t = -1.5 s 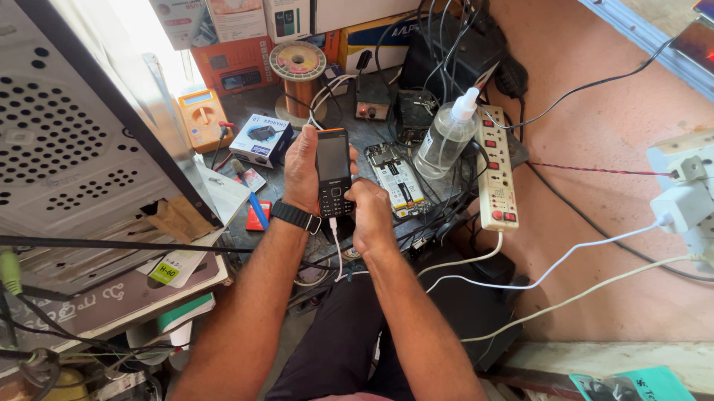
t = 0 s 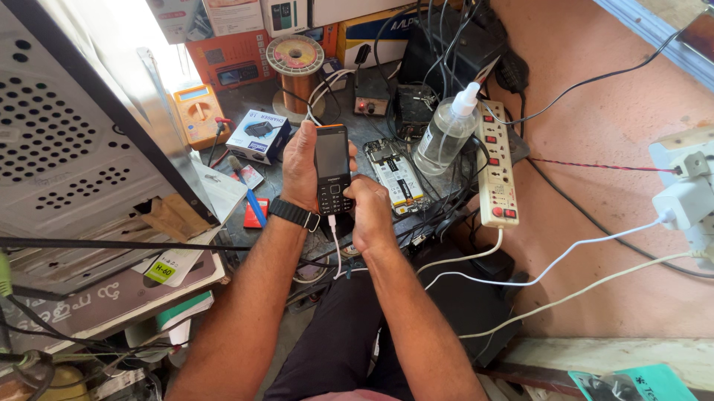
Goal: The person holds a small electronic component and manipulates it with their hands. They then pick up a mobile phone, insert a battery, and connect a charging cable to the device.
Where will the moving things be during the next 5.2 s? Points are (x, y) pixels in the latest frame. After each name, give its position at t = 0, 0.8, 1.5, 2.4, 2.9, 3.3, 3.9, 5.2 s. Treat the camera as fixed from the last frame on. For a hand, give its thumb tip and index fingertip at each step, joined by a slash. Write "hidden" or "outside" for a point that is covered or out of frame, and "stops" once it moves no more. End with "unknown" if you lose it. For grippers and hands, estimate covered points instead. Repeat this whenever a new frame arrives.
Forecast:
left hand: (302, 124)/(337, 132) (303, 123)/(337, 132) (303, 124)/(336, 132) (292, 139)/(323, 148) (300, 130)/(329, 139) (305, 128)/(337, 136) stops
right hand: (350, 189)/(350, 197) (350, 188)/(351, 198) (350, 188)/(349, 197) (337, 193)/(330, 202) (342, 193)/(338, 200) (349, 191)/(346, 197) (350, 192)/(350, 201) (350, 194)/(349, 202)

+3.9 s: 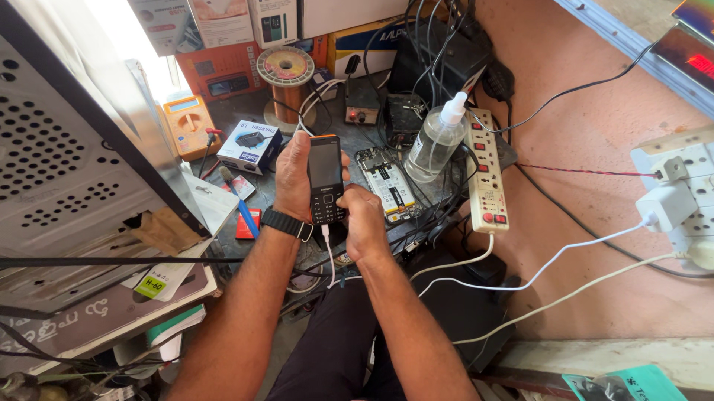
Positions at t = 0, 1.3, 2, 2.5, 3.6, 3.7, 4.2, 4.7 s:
right hand: (343, 198)/(344, 207) (343, 200)/(342, 208) (342, 202)/(340, 209) (346, 199)/(339, 201) (351, 193)/(338, 192) (351, 193)/(338, 192) (352, 193)/(338, 192) (353, 199)/(344, 192)

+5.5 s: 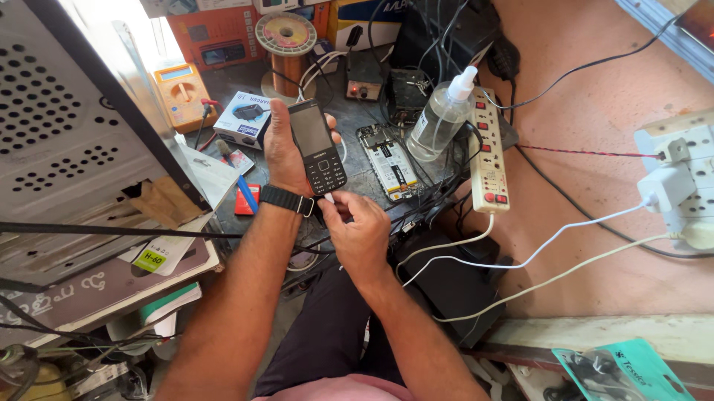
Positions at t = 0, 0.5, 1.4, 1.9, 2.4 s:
black keypad mobile phone: (317, 147) (319, 146) (323, 144) (327, 149) (333, 141)
white charging cable: (406, 284) (408, 282) (406, 280) (368, 252) (368, 252)
left hand: (269, 105)/(310, 109) (271, 103)/(310, 107) (279, 103)/(317, 106) (287, 104)/(329, 111) (294, 101)/(335, 103)
right hand: (324, 201)/(335, 196) (325, 196)/(334, 196) (327, 197)/(338, 196) (347, 183)/(348, 168) (344, 165)/(343, 159)

